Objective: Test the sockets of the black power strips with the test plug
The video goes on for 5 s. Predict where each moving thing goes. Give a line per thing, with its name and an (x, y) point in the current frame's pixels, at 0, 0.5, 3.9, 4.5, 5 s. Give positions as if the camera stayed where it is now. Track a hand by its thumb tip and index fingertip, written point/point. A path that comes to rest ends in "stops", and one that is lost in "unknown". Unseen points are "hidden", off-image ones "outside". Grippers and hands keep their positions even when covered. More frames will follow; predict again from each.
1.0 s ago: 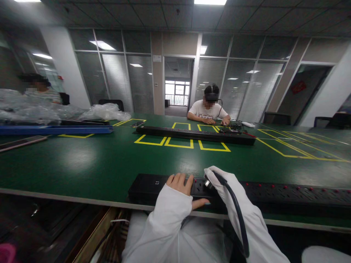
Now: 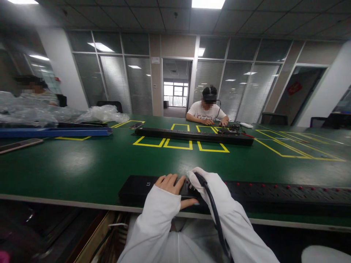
left hand: (197, 201)/(184, 177) (195, 199)/(185, 177) (186, 197)/(183, 176) stops
right hand: (190, 173)/(190, 177) (189, 182)/(194, 177) unknown

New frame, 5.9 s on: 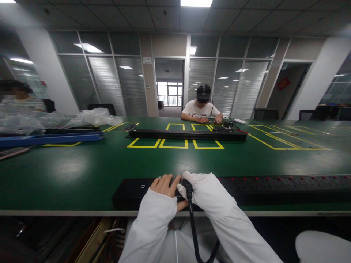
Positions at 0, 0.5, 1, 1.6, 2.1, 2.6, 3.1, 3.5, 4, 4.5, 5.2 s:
black test plug with cable: (186, 186) (187, 186) (187, 185) (187, 186) (186, 185) (187, 185) (191, 181) (197, 174) (206, 179) (202, 183) (202, 184)
left hand: (183, 196)/(179, 175) (184, 198)/(179, 175) (185, 198)/(179, 176) (186, 198)/(179, 176) (186, 198)/(180, 175) (186, 196)/(180, 175) (188, 197)/(180, 176) (190, 197)/(180, 176) (190, 198)/(180, 176) (191, 198)/(180, 174) (205, 200)/(194, 177)
right hand: (182, 186)/(185, 181) (179, 186)/(182, 180) (179, 186)/(182, 180) (179, 187)/(183, 179) (179, 187)/(183, 179) (181, 183)/(186, 180) (184, 178)/(187, 177) (191, 169)/(190, 172) (200, 174)/(203, 174) (195, 177)/(200, 178) (193, 183)/(199, 176)

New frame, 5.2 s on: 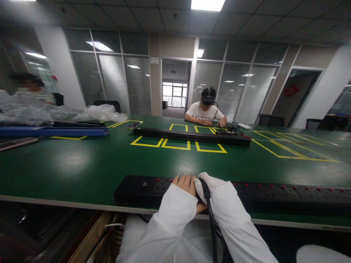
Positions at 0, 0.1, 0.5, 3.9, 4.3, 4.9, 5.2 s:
black test plug with cable: (203, 186) (203, 185) (201, 186) hidden (191, 187) stops
long black power strip with red lights: (239, 196) (239, 196) (238, 196) (226, 194) stops
left hand: (206, 203)/(196, 179) (205, 202)/(196, 179) (195, 199)/(194, 179) (190, 201)/(185, 177) stops

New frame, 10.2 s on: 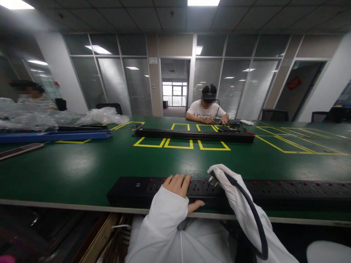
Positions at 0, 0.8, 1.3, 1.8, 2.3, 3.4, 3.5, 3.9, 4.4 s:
black test plug with cable: (215, 177) (212, 184) (213, 187) (210, 186) (187, 186) stops
long black power strip with red lights: (233, 193) (233, 193) (233, 193) (235, 193) (216, 193) stops
left hand: (201, 199)/(190, 177) (203, 202)/(190, 176) (212, 200)/(200, 176) (209, 199)/(199, 176) (180, 195)/(182, 175) (187, 198)/(182, 175) stops
right hand: (208, 176)/(209, 173) (205, 180)/(209, 177) (204, 184)/(210, 178) (202, 184)/(207, 178) (184, 187)/(190, 178) (181, 186)/(188, 177) stops

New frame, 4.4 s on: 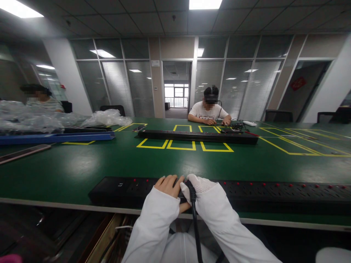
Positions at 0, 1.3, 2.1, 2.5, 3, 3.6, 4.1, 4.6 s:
right hand: (183, 188)/(190, 180) (184, 188)/(190, 180) (183, 188)/(190, 180) (184, 188)/(190, 179) (183, 189)/(190, 180) (186, 179)/(189, 180) (186, 179)/(190, 182) (183, 186)/(191, 180)

